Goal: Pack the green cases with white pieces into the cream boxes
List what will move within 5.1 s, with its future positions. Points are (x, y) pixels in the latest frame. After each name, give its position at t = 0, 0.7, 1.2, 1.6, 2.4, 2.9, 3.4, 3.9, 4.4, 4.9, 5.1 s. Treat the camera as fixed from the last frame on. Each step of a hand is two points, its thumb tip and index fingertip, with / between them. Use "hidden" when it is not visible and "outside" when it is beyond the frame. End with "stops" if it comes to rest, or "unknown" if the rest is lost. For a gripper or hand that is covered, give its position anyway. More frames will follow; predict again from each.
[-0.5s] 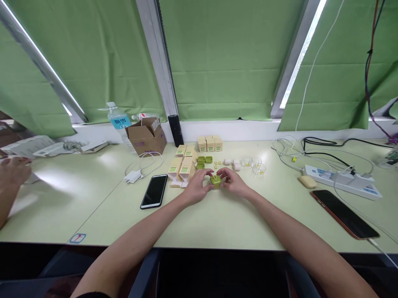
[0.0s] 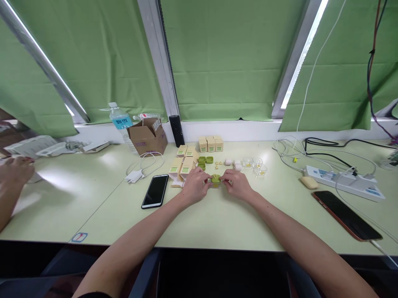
cream box with green label: (186, 169) (189, 165) (189, 164) (191, 157) (215, 170) (217, 171) (216, 171) (220, 169) (218, 170) (215, 171) (215, 171)
left hand: (212, 183)/(213, 181) (193, 169)/(188, 158) (194, 173)/(190, 159) (194, 168)/(193, 157) (211, 181)/(207, 171) (213, 178)/(212, 166) (213, 178)/(212, 168) (213, 186)/(215, 163) (217, 185)/(214, 163) (213, 179)/(210, 166) (213, 180)/(209, 167)
right hand: (225, 182)/(219, 182) (225, 181)/(219, 179) (225, 181)/(219, 180) (224, 179)/(217, 175) (226, 176)/(217, 168) (222, 178)/(221, 167) (220, 180)/(219, 169) (222, 174)/(222, 165) (221, 176)/(221, 166) (222, 180)/(217, 168) (220, 180)/(217, 169)

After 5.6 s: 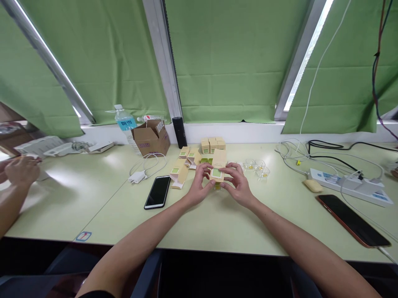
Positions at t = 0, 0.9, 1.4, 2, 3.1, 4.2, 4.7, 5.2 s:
green case with clear base: (218, 185) (218, 185) (218, 185) (218, 185) (229, 175) (225, 175) (221, 177) (221, 180)
cream box with green label: (218, 172) (218, 172) (218, 173) (209, 168) (215, 179) (220, 184) stops
left hand: (215, 180)/(213, 169) (217, 179)/(213, 170) (216, 179)/(213, 172) (210, 174)/(202, 166) (217, 184)/(208, 167) (217, 182)/(216, 179) (217, 181)/(218, 174) (216, 181)/(218, 170)
right hand: (220, 183)/(219, 171) (222, 180)/(219, 171) (222, 180)/(219, 172) (220, 186)/(218, 167) (229, 180)/(227, 173) (224, 180)/(222, 167) (223, 180)/(221, 176) (224, 177)/(221, 179)

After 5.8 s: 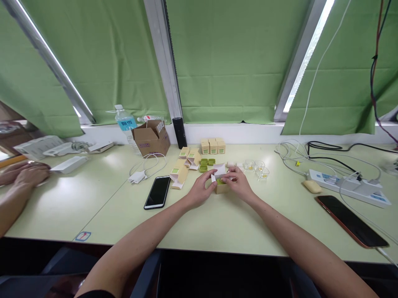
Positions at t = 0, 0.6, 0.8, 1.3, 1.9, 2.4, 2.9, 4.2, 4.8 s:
left hand: (216, 182)/(217, 170) (215, 180)/(216, 170) (211, 174)/(214, 170) (217, 179)/(211, 169) (217, 180)/(216, 177) (214, 180)/(215, 178) (216, 183)/(216, 183) (208, 183)/(216, 184) (208, 183)/(214, 185)
right hand: (222, 178)/(220, 179) (227, 172)/(229, 171) (225, 174)/(227, 173) (221, 178)/(223, 176) (222, 180)/(222, 172) (225, 181)/(222, 177) (222, 182)/(223, 182) (226, 181)/(225, 190) (228, 178)/(227, 182)

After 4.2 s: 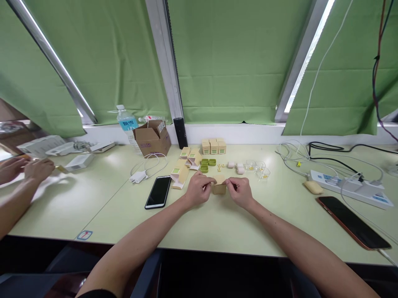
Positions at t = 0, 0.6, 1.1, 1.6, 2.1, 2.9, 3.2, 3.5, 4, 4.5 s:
cream box with green label: (219, 185) (220, 180) (219, 178) (221, 177) (220, 175) (230, 147) (230, 147) (228, 144) stops
left hand: (209, 184)/(216, 184) (208, 184)/(215, 185) (214, 193)/(222, 194) (215, 195)/(223, 198) (215, 195)/(222, 197) (215, 196)/(222, 197) (215, 196)/(223, 197) (216, 197)/(223, 197) (215, 197)/(222, 198) (210, 184)/(215, 183)
right hand: (227, 181)/(226, 191) (229, 178)/(228, 182) (222, 186)/(223, 174) (223, 185)/(223, 171) (224, 182)/(221, 166) (233, 149)/(235, 144) (231, 152)/(233, 145) (226, 144)/(228, 142) (232, 146)/(232, 141) (226, 188)/(222, 187)

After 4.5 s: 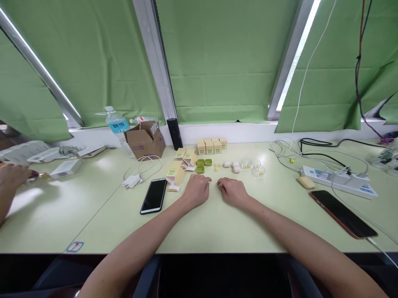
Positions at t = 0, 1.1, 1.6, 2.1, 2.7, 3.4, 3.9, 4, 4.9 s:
green case shell: (200, 170) (209, 177) (209, 177) (207, 176) (208, 176) (210, 177) (212, 180) stops
small yellow ring piece: (215, 169) (215, 169) (215, 169) (218, 168) (222, 167) (213, 176) (214, 179) (214, 179) hidden
left hand: (207, 185)/(211, 183) (208, 185)/(207, 186) (210, 181)/(209, 174) (209, 181)/(207, 173) (207, 181)/(208, 171) (210, 182)/(212, 172) (213, 185)/(215, 174) stops
right hand: (223, 187)/(219, 187) (222, 188)/(219, 186) (223, 182)/(219, 174) (216, 179)/(213, 173) (225, 172)/(220, 171) (220, 178)/(215, 176) (219, 179)/(214, 180) (219, 180)/(214, 181) (219, 181)/(213, 185)

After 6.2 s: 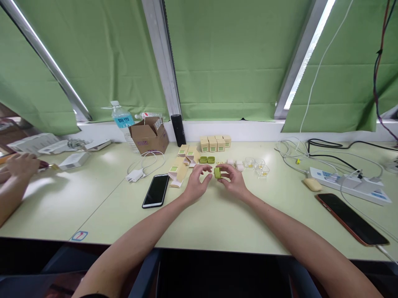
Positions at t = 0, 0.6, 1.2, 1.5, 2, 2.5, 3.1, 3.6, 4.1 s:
left hand: (212, 174)/(212, 168) (214, 174)/(213, 177) (211, 172)/(209, 175) (209, 174)/(208, 168) (214, 179)/(214, 168) stops
right hand: (219, 178)/(217, 168) (216, 181)/(218, 171) (216, 179)/(220, 169) (218, 177)/(220, 167) (218, 178)/(215, 169) (219, 177)/(212, 173) stops

